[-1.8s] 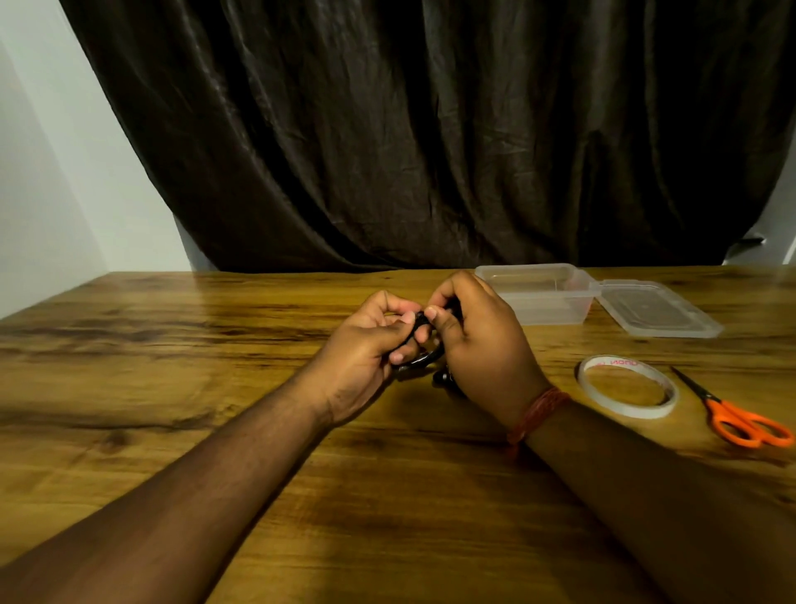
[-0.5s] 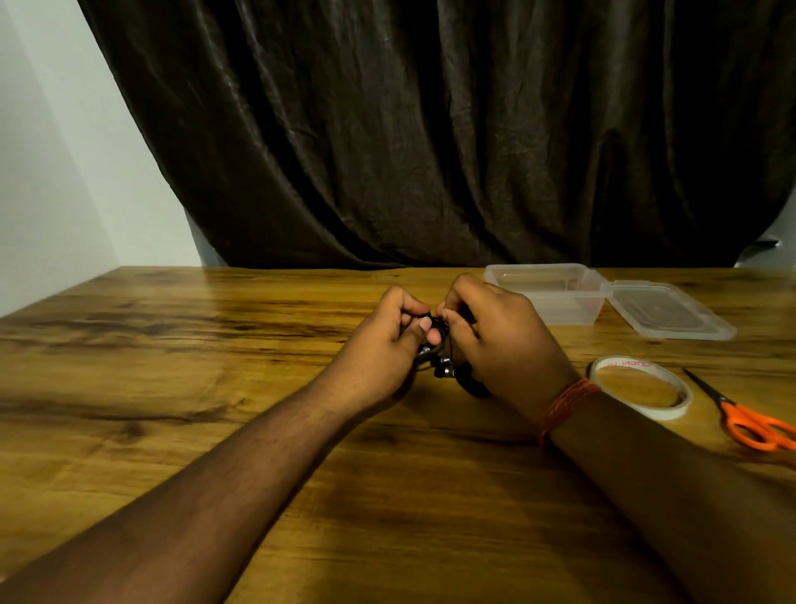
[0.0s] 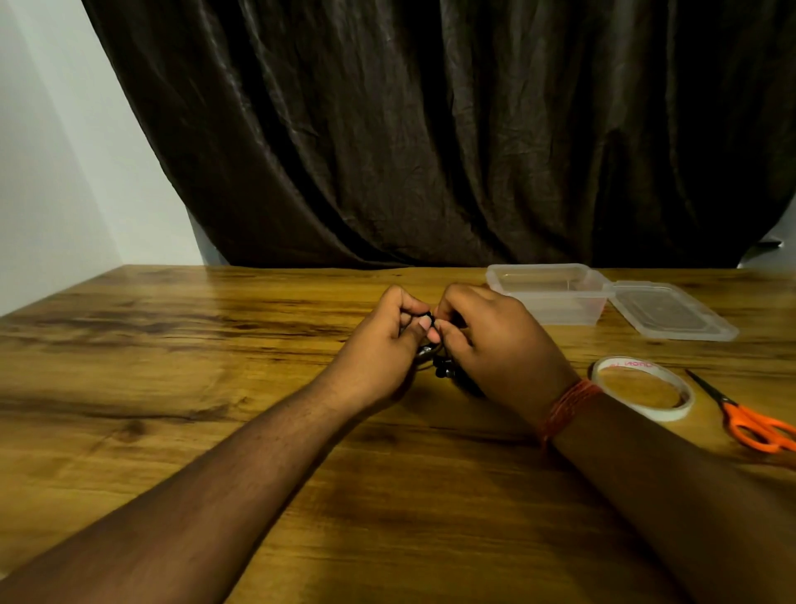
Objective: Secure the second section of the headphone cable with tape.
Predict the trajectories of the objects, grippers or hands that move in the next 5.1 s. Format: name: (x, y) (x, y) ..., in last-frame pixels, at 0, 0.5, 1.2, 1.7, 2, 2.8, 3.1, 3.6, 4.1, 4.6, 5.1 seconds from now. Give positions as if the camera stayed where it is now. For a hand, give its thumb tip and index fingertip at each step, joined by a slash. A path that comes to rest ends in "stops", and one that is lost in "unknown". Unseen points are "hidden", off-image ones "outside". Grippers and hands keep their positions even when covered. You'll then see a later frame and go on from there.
coiled black earphones: (432, 346) (433, 339) (436, 343) (429, 345) (424, 348) (418, 347) (417, 328) (428, 328) (439, 326) (442, 324) (444, 332)
left hand: (427, 317)/(430, 315) (418, 311)/(429, 308) (428, 318)/(437, 313) (422, 311)/(422, 314) (422, 311)/(417, 313) (422, 309)/(420, 309) (415, 295)/(414, 300) (424, 299)/(425, 304) (437, 324)/(433, 305) (441, 323)/(436, 308) (443, 316)/(447, 307)
right hand: (440, 325)/(444, 324) (449, 305)/(453, 309) (454, 300)/(456, 304) (440, 320)/(444, 323) (433, 325)/(439, 326) (429, 331)/(433, 323) (421, 338)/(435, 304) (434, 323)/(436, 306) (447, 320)/(439, 299) (443, 332)/(438, 301) (437, 324)/(441, 318)

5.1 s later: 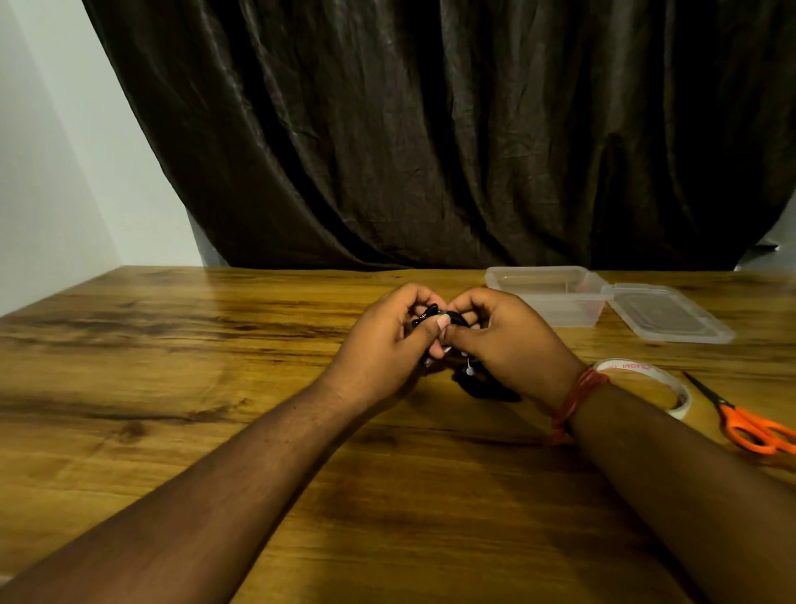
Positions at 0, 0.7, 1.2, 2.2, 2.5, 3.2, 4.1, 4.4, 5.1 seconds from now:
coiled black earphones: (443, 334) (439, 336) (443, 336) (442, 343) (440, 346) (430, 350) (437, 331) (438, 328) (438, 342)
left hand: (442, 318)/(446, 309) (441, 315)/(445, 306) (440, 312)/(446, 306) (439, 323)/(437, 314) (443, 324)/(440, 316) (436, 319)/(430, 313) (424, 303)/(427, 296) (425, 305)/(422, 302) (431, 316)/(434, 309)
right hand: (436, 325)/(440, 319) (438, 319)/(434, 317) (444, 318)/(436, 319) (445, 317)/(443, 314) (444, 319)/(446, 306) (443, 326)/(437, 293) (443, 312)/(437, 299) (433, 317)/(437, 292) (440, 319)/(443, 310)

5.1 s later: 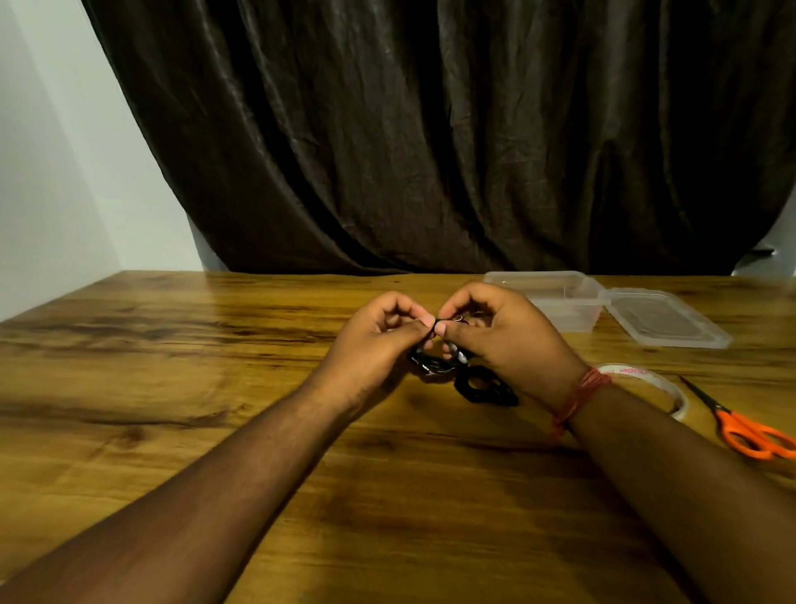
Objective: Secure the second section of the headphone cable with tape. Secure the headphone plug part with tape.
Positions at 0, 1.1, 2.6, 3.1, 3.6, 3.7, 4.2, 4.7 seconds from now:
coiled black earphones: (437, 347) (439, 343) (443, 347) (434, 342) (412, 326) (409, 324) (413, 323) (392, 298)
white tape roll: (638, 395) (638, 395) (638, 395) (638, 395) (640, 401) (627, 402) (500, 286) (439, 308)
left hand: (430, 321)/(432, 315) (427, 322)/(431, 314) (427, 337)/(445, 327) (406, 308)/(436, 317) (385, 299)/(414, 305) (388, 309)/(410, 303) (383, 316)/(401, 312) (432, 312)/(413, 306)
right hand: (438, 324)/(441, 315) (440, 324)/(436, 310) (442, 323)/(440, 310) (445, 312)/(440, 289) (593, 415)/(616, 409) (594, 414)/(602, 409) (481, 303)/(488, 302) (440, 323)/(434, 318)

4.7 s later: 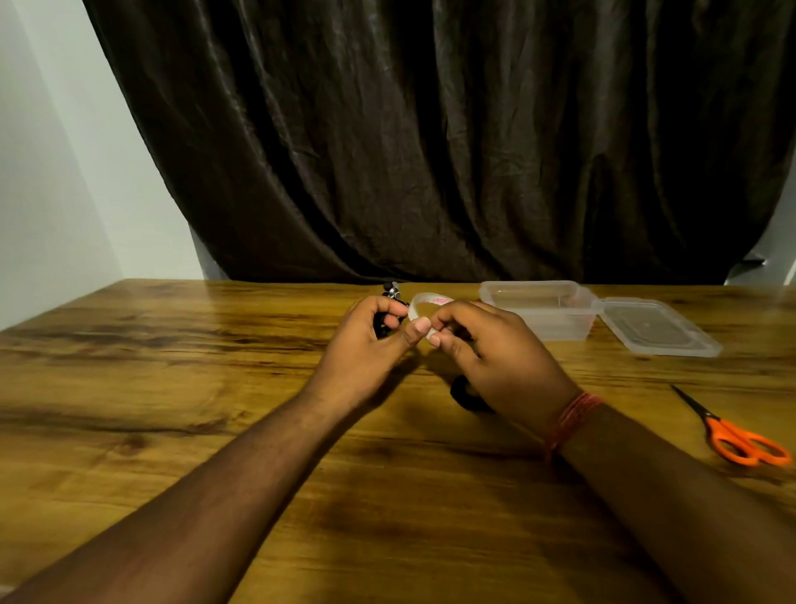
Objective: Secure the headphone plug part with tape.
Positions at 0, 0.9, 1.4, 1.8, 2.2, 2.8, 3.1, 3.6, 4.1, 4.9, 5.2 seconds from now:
coiled black earphones: (389, 308) (413, 313) (419, 310) (419, 306) (417, 308) (420, 308) (426, 313) (429, 319) (431, 317) (438, 337) (438, 346)
white tape roll: (434, 318) (432, 337) (437, 337) (445, 325) (439, 330) (443, 329) (441, 334) (441, 334) (444, 332) (445, 336) (442, 339)
left hand: (428, 322)/(409, 316) (421, 333)/(424, 340) (414, 327)/(427, 336) (413, 325)/(430, 328) (420, 329)/(431, 345) (419, 326)/(435, 343) (422, 333)/(436, 350) (426, 329)/(432, 355) (422, 330)/(439, 348) (431, 332)/(437, 362) (429, 337)/(430, 368)
right hand: (435, 332)/(430, 327) (445, 326)/(433, 328) (466, 325)/(456, 331) (486, 313)/(471, 311) (479, 304)/(455, 317) (471, 307)/(465, 322) (470, 309)/(465, 324) (468, 310)/(462, 326) (475, 307)/(467, 323) (459, 315)/(454, 336) (456, 320)/(453, 339)

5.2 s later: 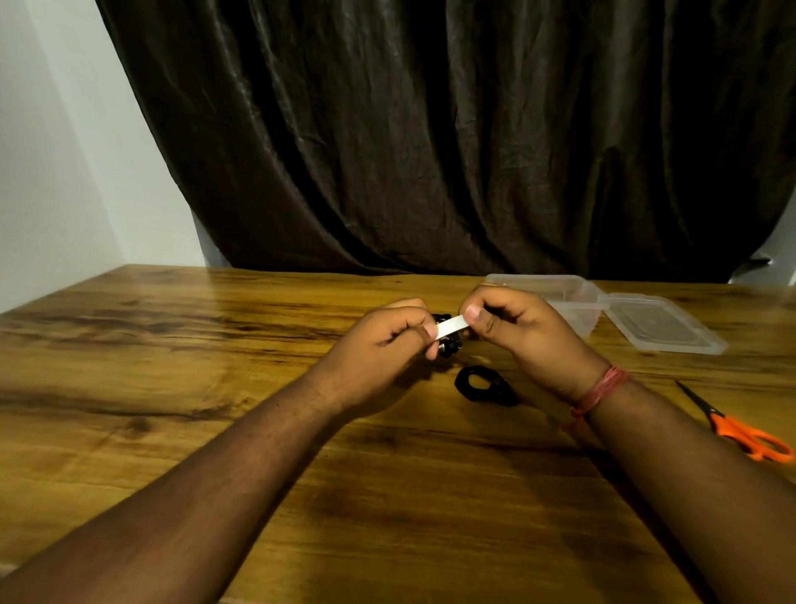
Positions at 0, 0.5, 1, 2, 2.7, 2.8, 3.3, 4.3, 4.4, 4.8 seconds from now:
coiled black earphones: (445, 335) (445, 327) (450, 323) (443, 310) (440, 317) (443, 315) (449, 315) (437, 310) stops
left hand: (437, 327)/(437, 357) (427, 334)/(441, 350) (422, 327)/(448, 337) (431, 312)/(452, 324) (433, 313)/(442, 337) (440, 321)/(446, 343) (437, 321)/(450, 340) (445, 325)/(449, 336) stops
right hand: (464, 310)/(460, 329) (471, 300)/(464, 321) (481, 295)/(475, 315) (480, 283)/(479, 311) (468, 298)/(464, 317) (456, 311)/(456, 331) (483, 308)/(468, 324) (462, 322)/(463, 338) (449, 329)/(461, 338) (473, 326)/(465, 339)

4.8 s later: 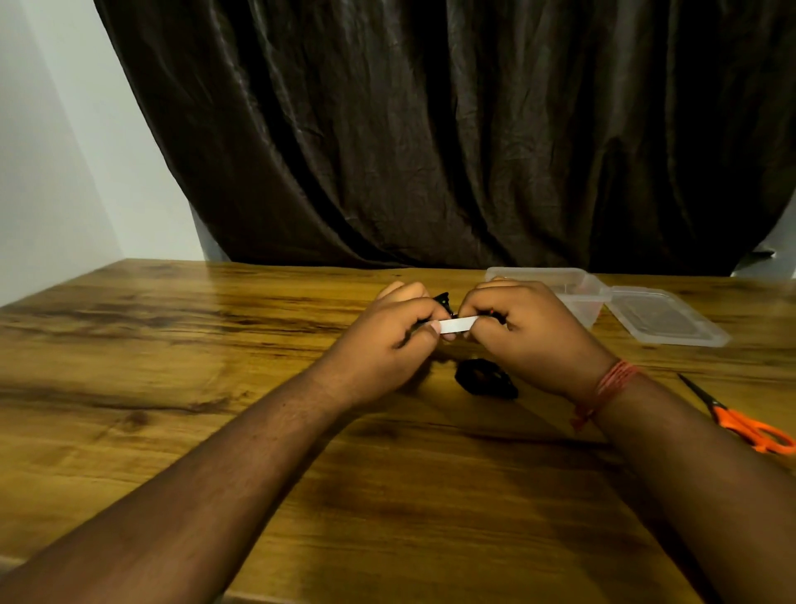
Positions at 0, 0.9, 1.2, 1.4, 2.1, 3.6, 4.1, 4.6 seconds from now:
white tape roll: (456, 325) (456, 328) (458, 323) (451, 329) (455, 328) (462, 326) (465, 323) (471, 315)
right hand: (474, 318)/(465, 332) (469, 320)/(471, 339) (488, 314)/(482, 334) (464, 324)/(467, 338) (465, 320)/(473, 333) (479, 319)/(465, 331) (484, 319)/(470, 332) (500, 309)/(481, 324)

